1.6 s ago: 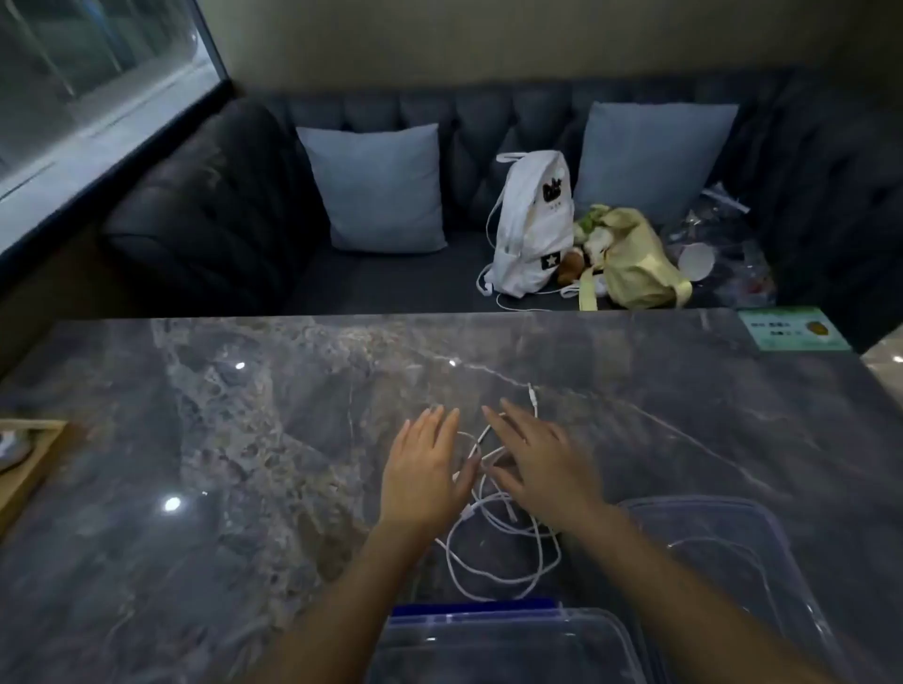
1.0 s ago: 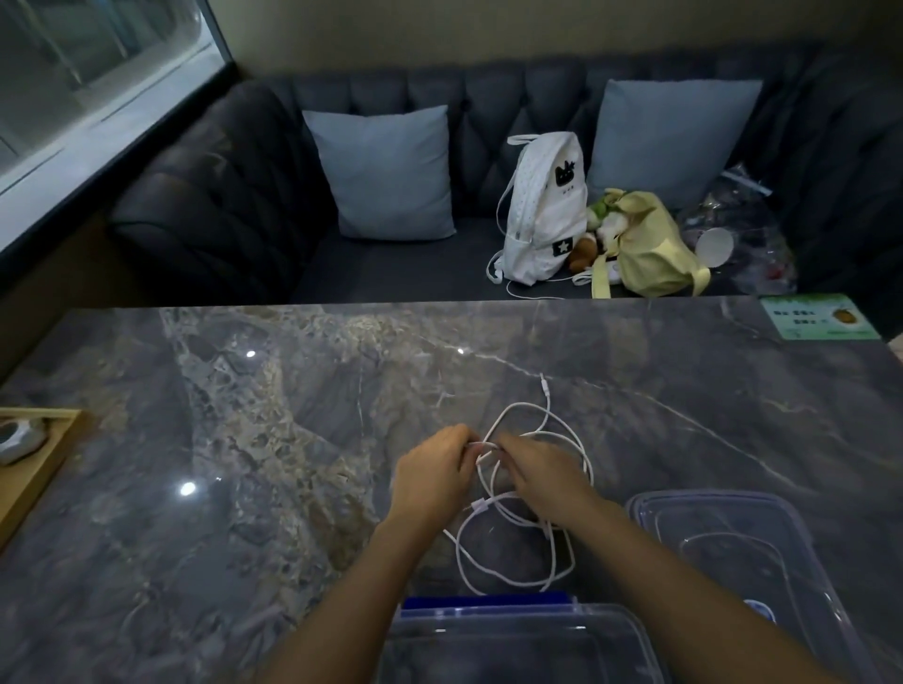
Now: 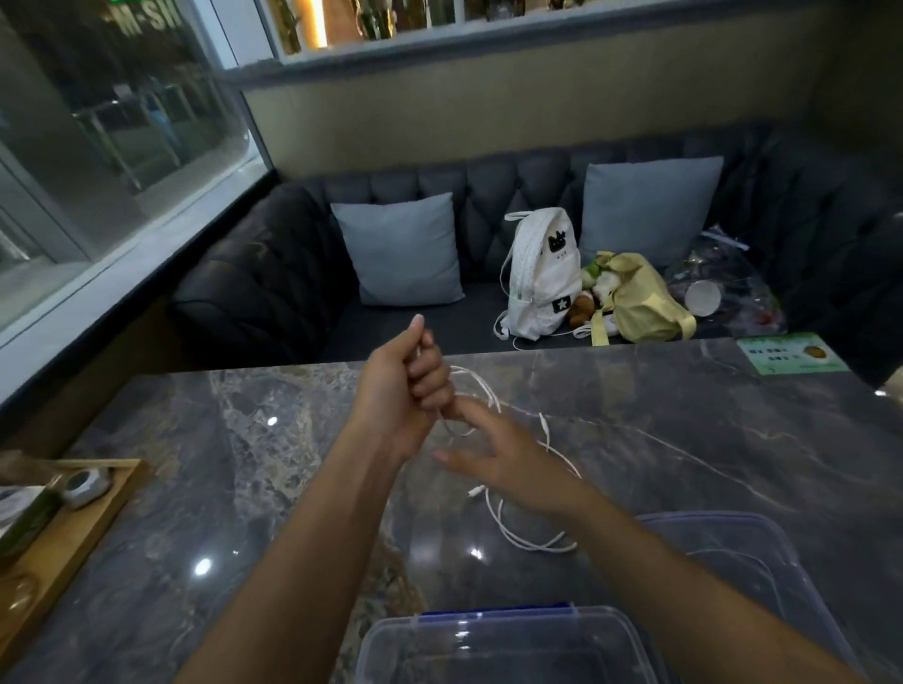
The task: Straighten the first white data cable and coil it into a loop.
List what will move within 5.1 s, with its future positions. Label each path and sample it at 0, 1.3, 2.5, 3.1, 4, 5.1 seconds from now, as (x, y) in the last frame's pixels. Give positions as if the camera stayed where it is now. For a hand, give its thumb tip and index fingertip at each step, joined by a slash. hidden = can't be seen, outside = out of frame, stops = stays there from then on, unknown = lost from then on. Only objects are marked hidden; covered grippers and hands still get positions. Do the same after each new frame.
white data cable: (480, 402) (575, 449) (403, 522) (441, 502) (527, 509) (442, 489)
left hand: (426, 318)/(431, 342) (363, 394)/(364, 431) (147, 372)/(151, 391) (80, 296)/(35, 325) (391, 335)/(393, 372) (358, 269)/(378, 307)
right hand: (429, 448)/(421, 417) (555, 406)/(551, 408) (573, 459)/(583, 429) (493, 486)/(499, 509) (493, 522)/(483, 522) (544, 482)/(511, 419)

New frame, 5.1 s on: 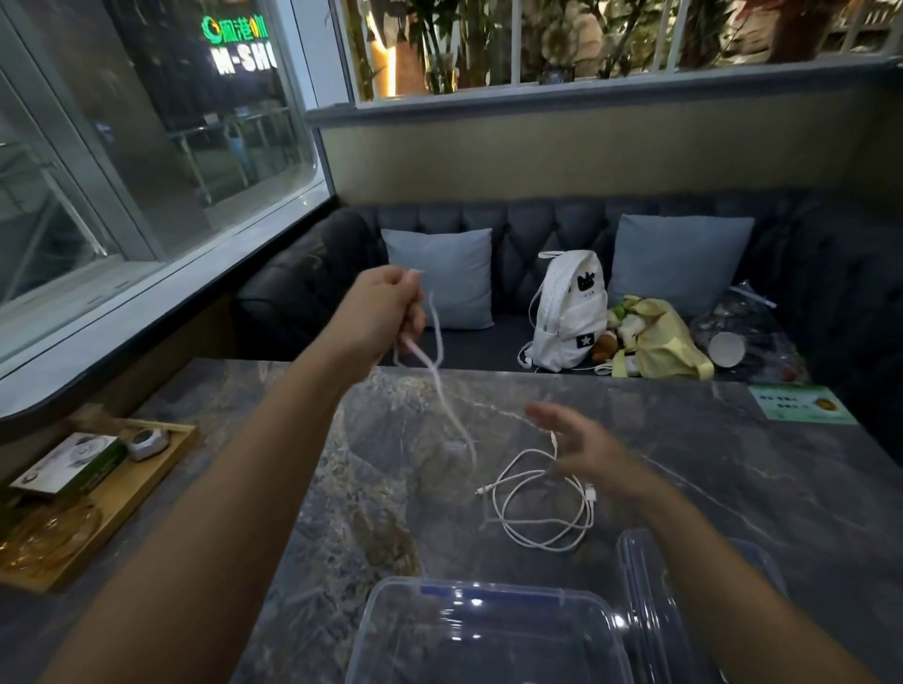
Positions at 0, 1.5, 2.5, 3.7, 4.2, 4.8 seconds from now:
white data cable: (459, 430) (544, 370) (489, 396) (503, 380) (451, 400) (429, 437)
left hand: (412, 270)/(424, 299) (304, 326)/(299, 320) (423, 430)/(430, 445) (417, 400)/(394, 446) (387, 395)/(366, 443) (400, 401)/(389, 453)
right hand: (543, 470)/(520, 412) (558, 375)/(557, 376) (476, 371)/(477, 377) (432, 393)/(445, 430) (455, 400)/(469, 417) (439, 412)/(432, 426)

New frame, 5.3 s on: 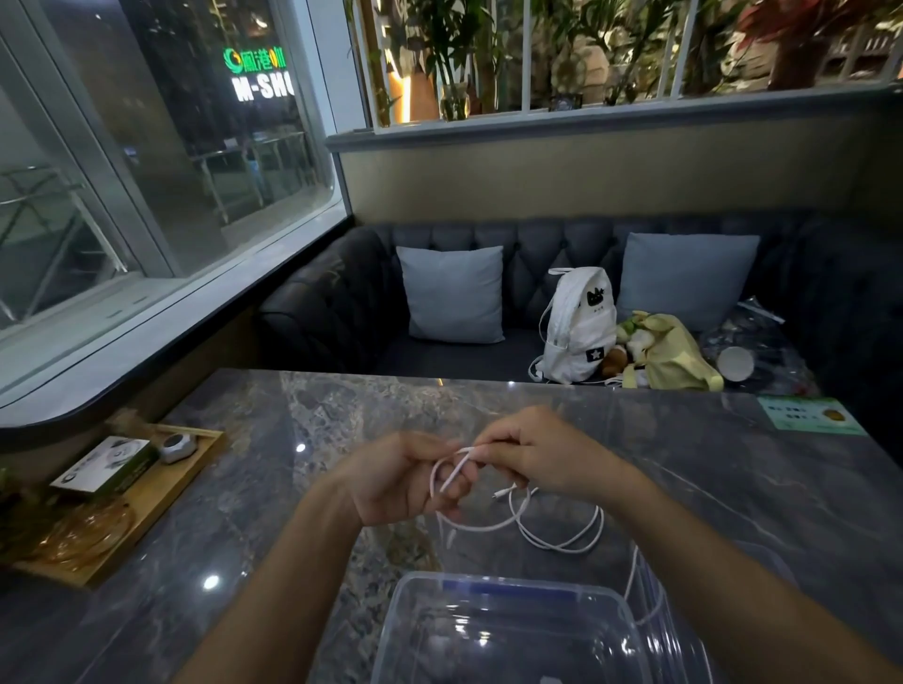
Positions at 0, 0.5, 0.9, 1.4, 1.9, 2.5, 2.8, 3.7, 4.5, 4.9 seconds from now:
white data cable: (483, 491) (490, 448) (484, 433) (446, 455) (434, 490) (469, 478) (478, 464) (418, 495) (485, 520) (495, 505)
left hand: (468, 440)/(479, 475) (460, 431)/(446, 459) (442, 433)/(451, 452) (418, 420)/(425, 430) (418, 417)/(433, 439) (478, 446)/(481, 476) (471, 442)/(443, 482) (390, 408)/(399, 442) (475, 470)/(437, 511) (471, 435)/(475, 479)
right hand: (465, 447)/(469, 470) (506, 424)/(506, 422) (549, 392)/(549, 383) (549, 480)/(508, 459) (462, 507)/(449, 507) (476, 450)/(480, 447) (503, 415)/(501, 413) (477, 547)/(474, 544) (487, 480)/(485, 492) (510, 457)/(507, 489)

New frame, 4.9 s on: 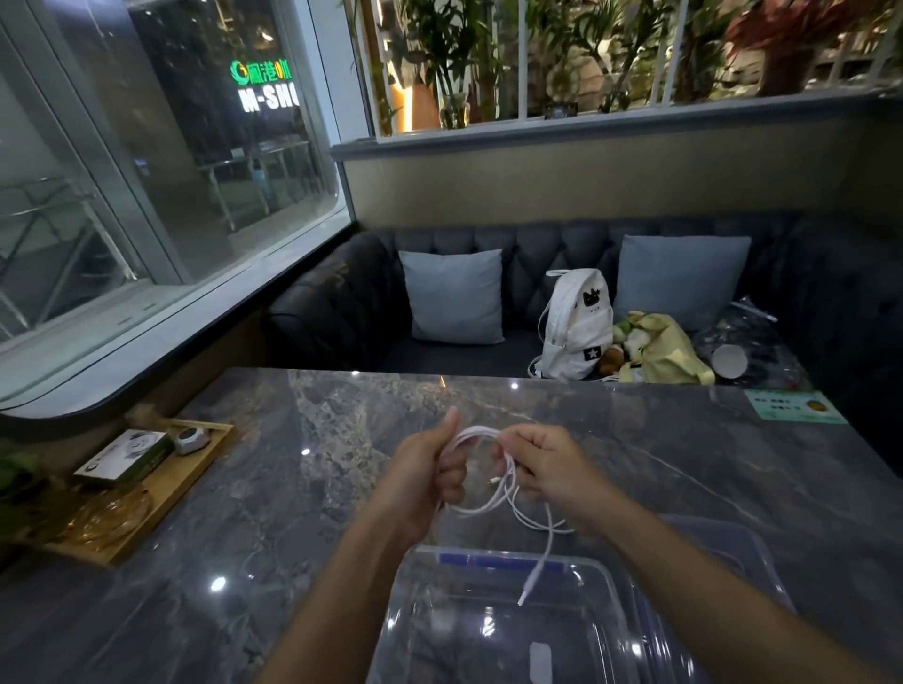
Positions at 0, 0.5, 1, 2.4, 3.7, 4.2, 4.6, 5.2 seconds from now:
white data cable: (483, 472) (493, 483) (493, 497) (519, 505) (538, 491) (532, 505) (536, 493) (544, 495)
left hand: (462, 411)/(465, 449) (457, 435)/(453, 489) (469, 443)/(451, 493) (494, 460)/(469, 495) (498, 446)/(513, 488) (499, 488)/(517, 492) (538, 503)/(518, 494) (522, 471)/(516, 463)
right hand: (497, 431)/(493, 458) (511, 439)/(504, 467) (516, 482)/(511, 504) (511, 509)/(514, 502) (562, 469)/(566, 494) (550, 475)/(555, 500) (544, 466)/(551, 488) (557, 467)/(565, 491)

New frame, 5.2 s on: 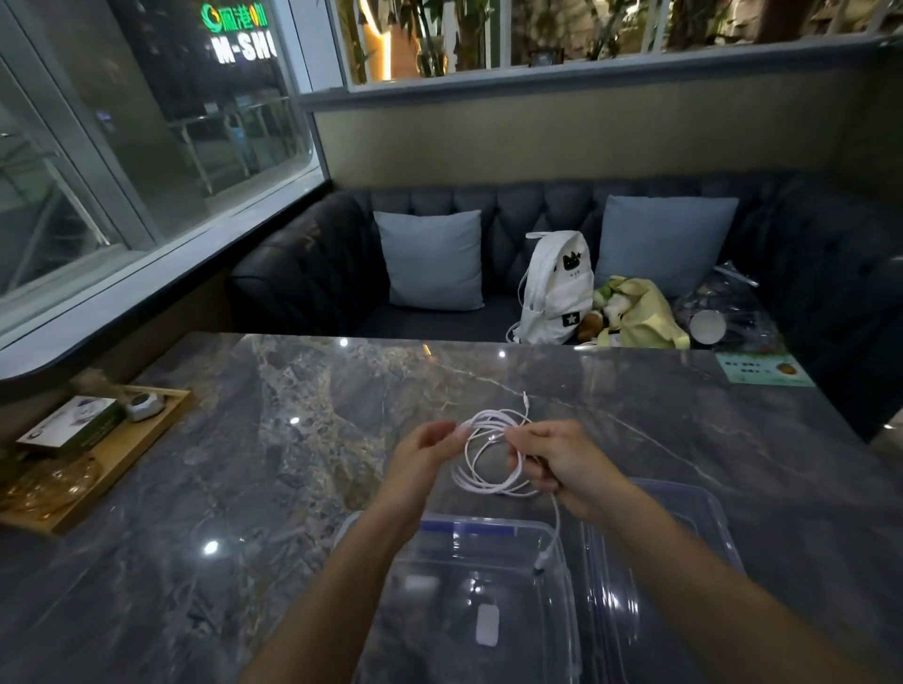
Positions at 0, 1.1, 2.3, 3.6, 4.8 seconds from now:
white data cable: (491, 458) (464, 487) (482, 458) (494, 471) (509, 503)
left hand: (469, 434)/(467, 426) (445, 441)/(476, 484) (440, 434)/(451, 449) (481, 438)/(494, 457) (495, 478)/(503, 487)
right hand: (505, 430)/(509, 454) (492, 474)/(489, 483) (497, 467)/(495, 462) (508, 458)/(509, 450) (539, 508)/(539, 509)

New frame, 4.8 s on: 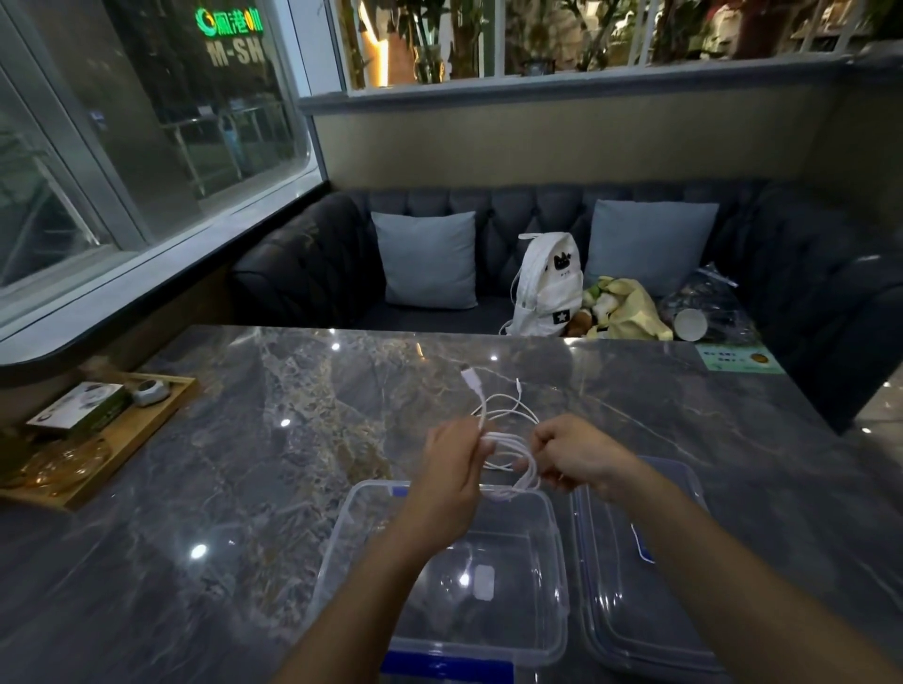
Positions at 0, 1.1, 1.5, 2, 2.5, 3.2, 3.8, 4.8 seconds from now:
white data cable: (505, 460) (484, 470) (501, 463) (493, 464) (498, 460) (493, 479) (488, 480) (486, 500)
left hand: (493, 432)/(500, 444) (460, 431)/(481, 445) (477, 434)/(495, 447) (465, 429)/(442, 423) (473, 434)/(482, 428) (474, 471)/(478, 473) (484, 474)/(486, 437) (483, 468)/(474, 467)
right hand: (532, 468)/(532, 466) (493, 461)/(484, 445) (503, 423)/(508, 428) (499, 426)/(503, 437) (505, 403)/(516, 430) (481, 422)/(497, 437) (490, 425)/(500, 444) (480, 484)/(503, 477)

